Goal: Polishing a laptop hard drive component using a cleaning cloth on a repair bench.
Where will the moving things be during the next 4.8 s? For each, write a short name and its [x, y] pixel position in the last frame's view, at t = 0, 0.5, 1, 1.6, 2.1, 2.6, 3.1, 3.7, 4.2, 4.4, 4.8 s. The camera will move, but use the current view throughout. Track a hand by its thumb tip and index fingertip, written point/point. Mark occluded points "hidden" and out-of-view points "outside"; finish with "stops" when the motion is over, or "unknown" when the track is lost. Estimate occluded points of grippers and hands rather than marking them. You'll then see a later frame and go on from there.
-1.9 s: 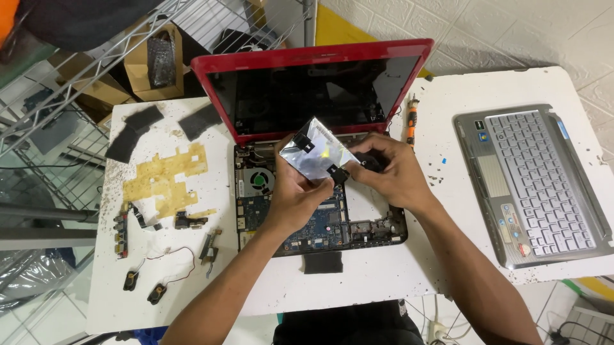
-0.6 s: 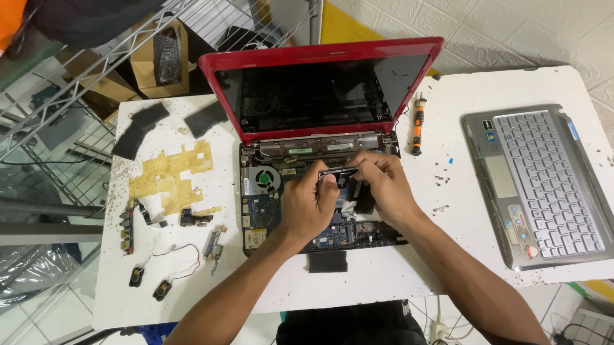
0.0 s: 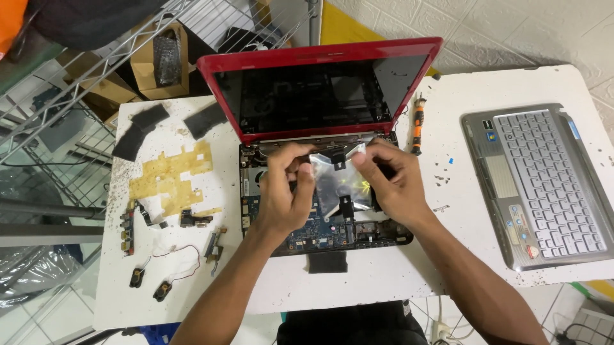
silver laptop hard drive: [341, 181] [350, 176] [351, 177] [351, 178] [347, 178] [345, 178] [334, 161] [321, 149] [321, 148] [330, 166] [329, 182]
black cleaning cloth: [384, 173] [396, 171] [392, 172] [396, 171] [389, 171] [386, 170] [378, 176] [392, 125] [363, 169] [386, 171] [379, 152]
left hand: [304, 169]/[305, 152] [319, 163]/[337, 158] [325, 160]/[330, 165] [325, 165]/[330, 157] [321, 163]/[329, 154] [329, 166]/[331, 157] [341, 164]/[335, 155] [337, 183]/[317, 142] [322, 166]/[319, 139] [324, 162]/[330, 153] [313, 162]/[327, 173]
right hand: [356, 156]/[352, 171] [368, 152]/[364, 163] [363, 161]/[362, 165] [368, 156]/[362, 167] [361, 155]/[357, 169] [360, 153]/[355, 172] [350, 143]/[346, 138] [392, 126]/[378, 123] [357, 164]/[344, 170] [384, 172]/[362, 175] [380, 159]/[358, 151]

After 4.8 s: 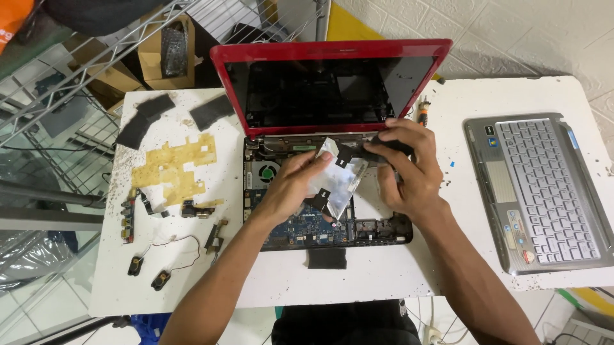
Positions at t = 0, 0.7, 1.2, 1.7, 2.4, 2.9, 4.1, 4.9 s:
silver laptop hard drive: [336, 178] [339, 192] [337, 210] [345, 204] [347, 189] [346, 188] [336, 183] [327, 174]
black cleaning cloth: [389, 149] [373, 163] [372, 179] [398, 157] [388, 167] [389, 156] [370, 170] [348, 159]
left hand: [321, 158]/[333, 170] [322, 165]/[335, 174] [342, 178]/[330, 207] [339, 171]/[327, 202] [348, 179]/[339, 187] [347, 188]/[346, 190] [336, 184]/[333, 192] [324, 173]/[320, 185]
right hand: [389, 157]/[367, 148] [375, 170]/[354, 163] [370, 189]/[356, 193] [398, 161]/[381, 167] [390, 173]/[379, 168] [382, 160]/[371, 161] [363, 178]/[356, 177] [359, 165]/[345, 169]

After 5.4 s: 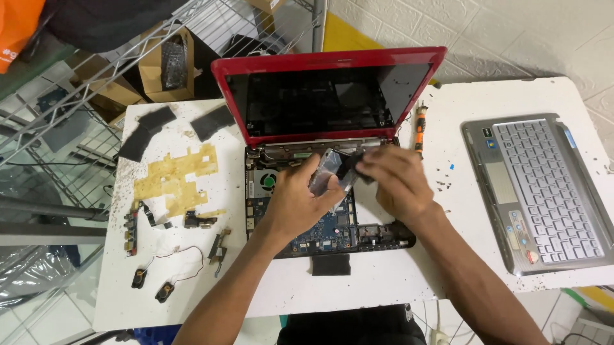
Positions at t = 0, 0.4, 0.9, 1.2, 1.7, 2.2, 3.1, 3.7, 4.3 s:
silver laptop hard drive: [332, 174] [345, 179] [338, 191] [339, 187] [335, 196] [332, 202] [332, 185] [328, 188] [333, 193]
black cleaning cloth: [358, 167] [385, 158] [356, 181] [362, 181] [365, 174] [355, 181] [376, 146] [345, 184] [346, 188]
left hand: [335, 179]/[328, 186] [339, 191]/[328, 184] [341, 175]/[346, 167] [342, 181]/[344, 164] [336, 175]/[343, 167] [343, 187]/[342, 170] [332, 164]/[326, 183] [322, 154]/[319, 170] [336, 161]/[328, 178]
right hand: [371, 167]/[360, 169] [399, 152]/[381, 150] [361, 189]/[355, 186] [355, 206]/[336, 201] [364, 184]/[349, 184] [350, 194]/[338, 198] [385, 148]/[376, 141] [343, 191]/[336, 186] [351, 197]/[343, 197]

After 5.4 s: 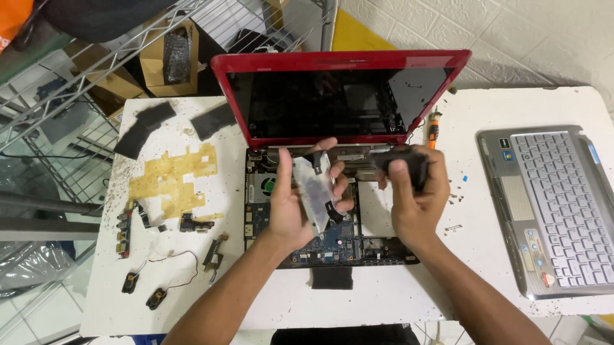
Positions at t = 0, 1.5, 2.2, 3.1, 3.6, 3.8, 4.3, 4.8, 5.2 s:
silver laptop hard drive: [316, 191] [324, 224] [343, 207] [332, 218] [323, 163] [325, 164] stops
black cleaning cloth: [402, 166] [356, 219] [398, 184] [368, 183] [380, 191] [379, 182] [373, 180] [379, 173] [373, 180]
left hand: [278, 149]/[333, 142] [336, 171]/[352, 187] [368, 252]/[374, 178] [343, 250]/[334, 194] [319, 160]/[310, 148] [326, 163]/[306, 146] [328, 166]/[298, 147] [322, 165]/[296, 148] [333, 170]/[296, 146]
right hand: [400, 164]/[400, 160] [346, 213]/[333, 220] [398, 187]/[389, 172] [357, 187]/[354, 180] [386, 190]/[377, 182] [377, 185]/[383, 174] [358, 179]/[366, 173] [365, 171]/[377, 180] [355, 186]/[371, 191]

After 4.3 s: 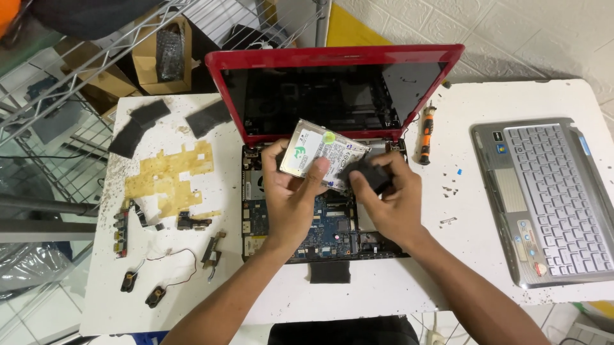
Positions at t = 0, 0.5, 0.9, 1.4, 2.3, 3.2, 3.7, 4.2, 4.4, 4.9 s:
silver laptop hard drive: [323, 156] [323, 158] [325, 160] [324, 158] [325, 162] [321, 175] [343, 199] [340, 204] [344, 220] [346, 210]
black cleaning cloth: [369, 175] [376, 168] [369, 176] [370, 176] [372, 171] [375, 165] [374, 169] [361, 196] [348, 199] [344, 205]
left hand: [325, 163]/[295, 144] [319, 161]/[293, 145] [330, 166]/[293, 143] [327, 167]/[292, 142] [326, 168]/[297, 149] [330, 170]/[300, 137] [311, 174]/[356, 153] [300, 168]/[360, 157] [307, 172]/[366, 170] [294, 176]/[351, 170]
right hand: [354, 175]/[362, 169] [362, 167]/[374, 176] [352, 182]/[367, 186] [350, 181]/[369, 188] [355, 177]/[366, 183] [375, 157]/[370, 163] [354, 163]/[372, 162] [348, 199]/[359, 192] [332, 204]/[345, 198] [325, 213]/[338, 207]

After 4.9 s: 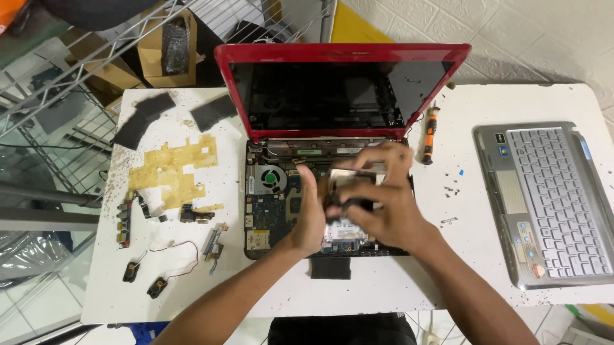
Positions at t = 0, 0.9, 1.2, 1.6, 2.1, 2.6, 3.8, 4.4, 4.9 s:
silver laptop hard drive: [347, 206] [342, 200] [341, 200] [329, 189] [324, 181] [315, 181] [333, 190] [288, 166] [289, 170]
black cleaning cloth: [347, 201] [351, 186] [348, 183] [339, 187] [335, 204] [346, 199] [342, 201] [324, 249] [310, 300]
black cleaning cloth: [331, 267] [331, 267] [331, 267] [331, 267] [331, 267] [331, 267] [331, 267] [331, 267] [349, 224]
left hand: [297, 172]/[353, 166] [286, 173]/[355, 156] [292, 176]/[356, 155] [272, 163]/[340, 146] [291, 160]/[338, 150] [271, 151]/[326, 139] [286, 169]/[343, 150] [234, 157]/[285, 119] [244, 157]/[294, 125]
right hand: [327, 208]/[341, 203] [336, 181]/[346, 181] [331, 180]/[343, 179] [324, 184]/[337, 183] [313, 214]/[324, 207] [330, 203]/[342, 197] [331, 196]/[338, 195] [332, 261]/[317, 264] [341, 242]/[330, 236]

